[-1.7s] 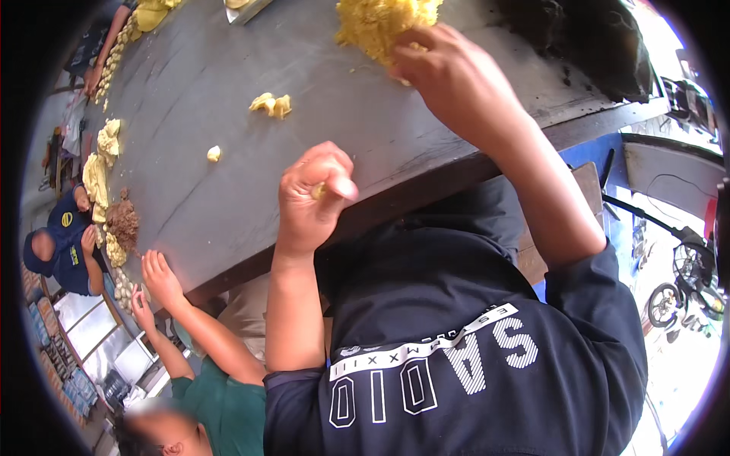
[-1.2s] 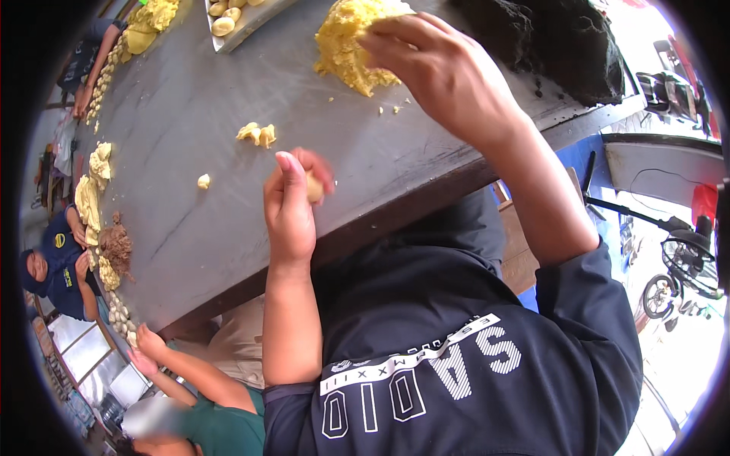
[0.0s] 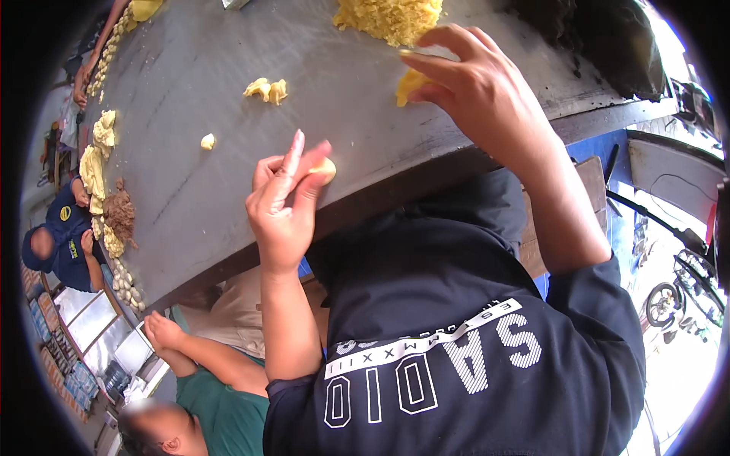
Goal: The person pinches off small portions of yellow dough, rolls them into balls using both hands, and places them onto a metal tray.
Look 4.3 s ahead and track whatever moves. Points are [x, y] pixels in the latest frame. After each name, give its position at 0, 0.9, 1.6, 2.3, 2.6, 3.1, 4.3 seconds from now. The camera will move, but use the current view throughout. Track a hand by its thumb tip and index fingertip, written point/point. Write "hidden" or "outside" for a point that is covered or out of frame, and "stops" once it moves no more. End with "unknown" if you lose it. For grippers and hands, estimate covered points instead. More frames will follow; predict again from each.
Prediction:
filled yellow dough ball: [323, 170] [323, 165] [309, 162] hidden hidden hidden hidden
pale yellow dough piece: hidden hidden hidden [239, 119] [262, 133] [308, 163] hidden
small lump of yellow filling: [409, 87] [400, 99] [406, 98] [429, 91] [414, 76] [413, 71] [407, 62]
left hand: [334, 171]/[311, 134] [320, 120]/[303, 130] [330, 176]/[291, 127] [249, 123]/[238, 111] [260, 152]/[253, 143] [308, 164]/[302, 150] [389, 110]/[369, 106]
right hand: [422, 80]/[419, 64] [410, 118]/[402, 97] [411, 106]/[408, 91] [438, 119]/[424, 93] [430, 112]/[420, 98] [424, 107]/[424, 89] [407, 97]/[411, 82]

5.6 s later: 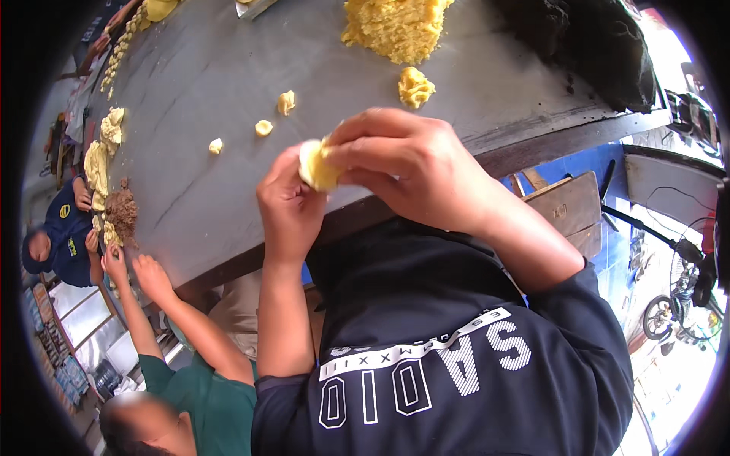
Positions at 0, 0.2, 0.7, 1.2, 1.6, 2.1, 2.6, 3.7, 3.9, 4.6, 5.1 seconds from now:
pale yellow dough piece: [316, 165] [320, 173] [339, 205] [319, 185] [314, 179] [341, 203] [329, 194] [339, 170] [335, 182] [331, 190] [331, 187]
small lump of yellow filling: [415, 87] [415, 87] [415, 87] [411, 87] [409, 84] [415, 85] [413, 74] [389, 83] hidden hidden hidden
left hand: [326, 166]/[325, 144] [349, 168]/[332, 158] [396, 216]/[360, 171] [318, 169]/[334, 182] [348, 173]/[336, 170] [386, 225]/[352, 193] [389, 210]/[342, 197] [339, 166]/[329, 117] [340, 186]/[334, 134] [352, 209]/[318, 157] [326, 184]/[310, 175]
right hand: [351, 169]/[340, 154] [350, 204]/[339, 191] [346, 187]/[324, 157] [420, 120]/[412, 104] [404, 123]/[402, 114] [364, 202]/[366, 172] [405, 100]/[399, 87] [416, 101]/[397, 94] [414, 72]/[391, 59] [405, 104]/[387, 90] [407, 119]/[394, 100]

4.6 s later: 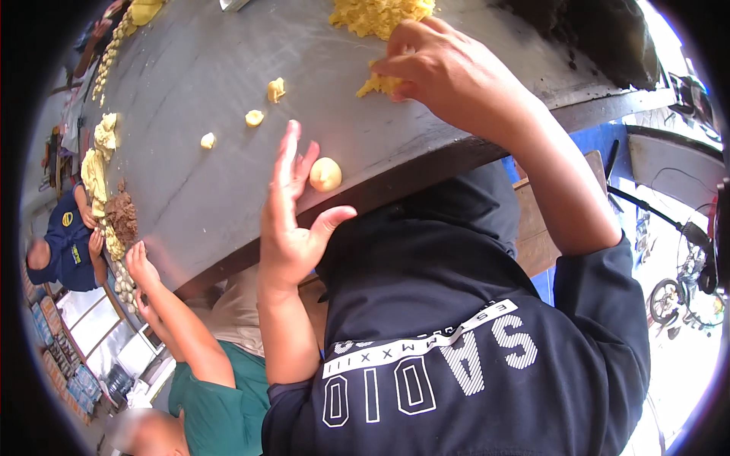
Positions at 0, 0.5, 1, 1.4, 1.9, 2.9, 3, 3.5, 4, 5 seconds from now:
pale yellow dough piece: [325, 174] [325, 172] [325, 176] [328, 177] [308, 148] hidden hidden hidden hidden hidden
pale yellow dough piece: [276, 89] [276, 89] [276, 89] [276, 89] [276, 89] [286, 128] [289, 133] [306, 160] [305, 162] [301, 167]
small lump of yellow filling: [381, 83] [388, 77] [417, 73] [419, 94] [404, 81] [415, 74] [414, 78] [410, 97] [406, 87] [402, 112]
left hand: [348, 194]/[309, 141] [320, 169]/[303, 161] [316, 157]/[301, 152] [328, 164]/[318, 161] [333, 153]/[298, 112] [299, 133]/[287, 122] [289, 137]/[281, 130] [306, 169]/[302, 148] [337, 71]/[314, 89] [289, 167]/[281, 159]
right hand: [398, 82]/[378, 68] [401, 97]/[387, 78] [435, 102]/[414, 88] [437, 103]/[430, 96] [417, 108]/[412, 96] [409, 102]/[401, 87] [407, 103]/[402, 86] [419, 109]/[409, 85] [411, 105]/[409, 80] [419, 120]/[400, 96]

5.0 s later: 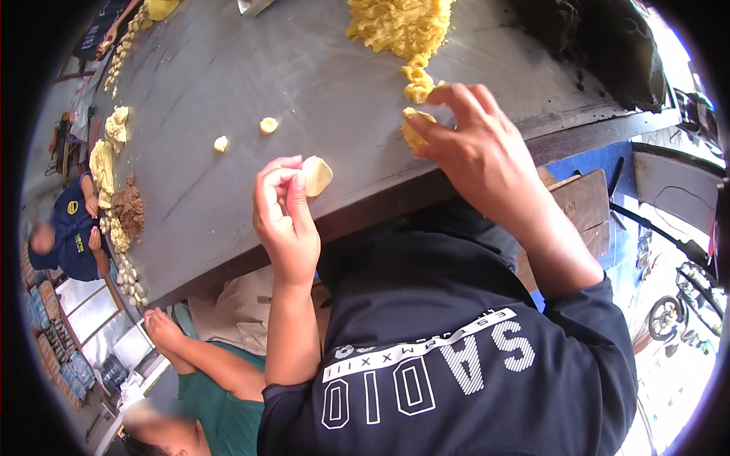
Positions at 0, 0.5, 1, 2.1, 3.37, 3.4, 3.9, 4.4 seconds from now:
pale yellow dough piece: [315, 176] [325, 150] [336, 171] [337, 172] [360, 191] [358, 195] [318, 180] [343, 159]
small lump of yellow filling: [416, 129] [339, 148] [346, 174] hidden hidden hidden hidden hidden
left hand: [303, 174]/[295, 166] [309, 161]/[291, 125] [369, 169]/[348, 163] [318, 150]/[341, 169] [406, 199]/[367, 180] [404, 195]/[366, 177] [372, 189]/[346, 186] [342, 162]/[343, 129]
right hand: [433, 138]/[416, 113] [357, 167]/[341, 151] [368, 211]/[355, 192] [430, 105]/[416, 90] [372, 170]/[340, 132] [370, 172]/[335, 137] [436, 104]/[419, 95] [433, 96]/[423, 97]

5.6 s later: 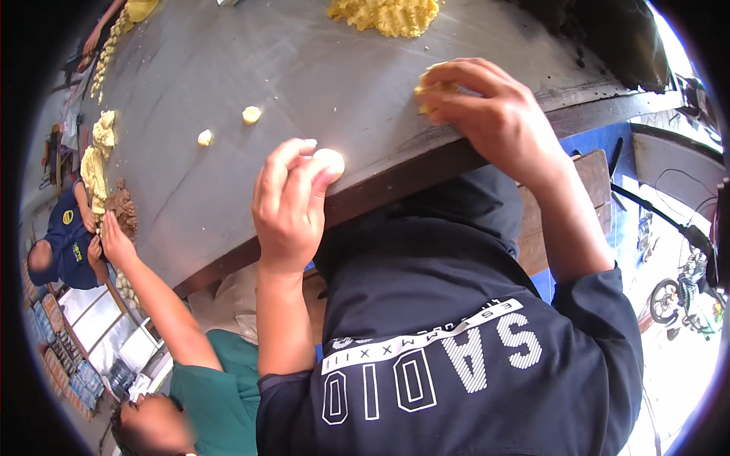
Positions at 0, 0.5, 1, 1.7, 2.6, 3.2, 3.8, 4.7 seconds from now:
pale yellow dough piece: [328, 164] [338, 161] [322, 153] [321, 150] hidden hidden hidden hidden
pale yellow dough piece: [251, 114] [251, 114] [251, 114] [251, 114] [251, 114] [251, 114] [251, 114] [301, 150]
small lump of yellow filling: [430, 91] [422, 81] [413, 72] [418, 70] [412, 63] [413, 61] [414, 60] [316, 147]
left hand: [329, 174]/[322, 162] [331, 111]/[320, 117] [343, 170]/[299, 120] [345, 153]/[319, 106] [275, 129]/[260, 112] [337, 52]/[322, 57] [258, 82]/[267, 75] [299, 142]/[288, 115]
right hand: [447, 115]/[425, 97] [417, 56]/[410, 52] [424, 89]/[409, 67] [435, 87]/[421, 54] [415, 93]/[412, 75] [423, 100]/[420, 82] [423, 97]/[419, 84] [340, 158]/[323, 141]

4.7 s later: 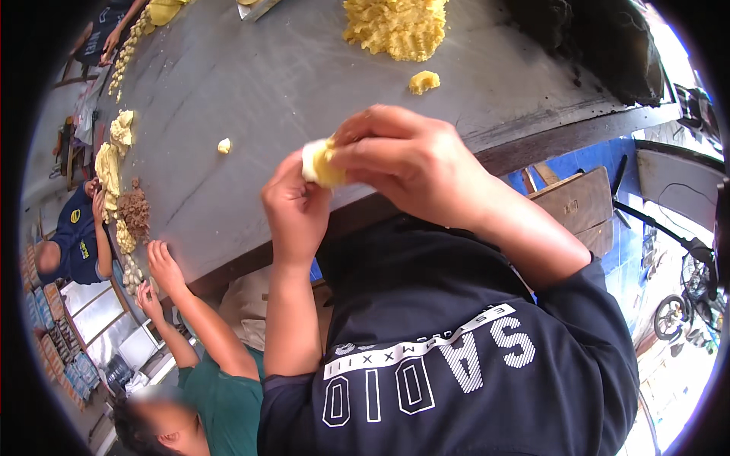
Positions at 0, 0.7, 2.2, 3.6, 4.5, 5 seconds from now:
pale yellow dough piece: [318, 163] [353, 198] [320, 180] hidden [316, 179] hidden
small lump of yellow filling: hidden hidden hidden [417, 85] [416, 110] [423, 112]
left hand: [316, 156]/[306, 131] [406, 217]/[368, 180] [359, 164]/[347, 176] [335, 176]/[313, 141] [305, 154]/[297, 157] [230, 151]/[220, 144]
right hand: [353, 173]/[339, 157] [357, 193]/[319, 153] [347, 64]/[339, 54] [434, 105]/[418, 92] [417, 130]/[417, 118] [429, 130]/[430, 116]

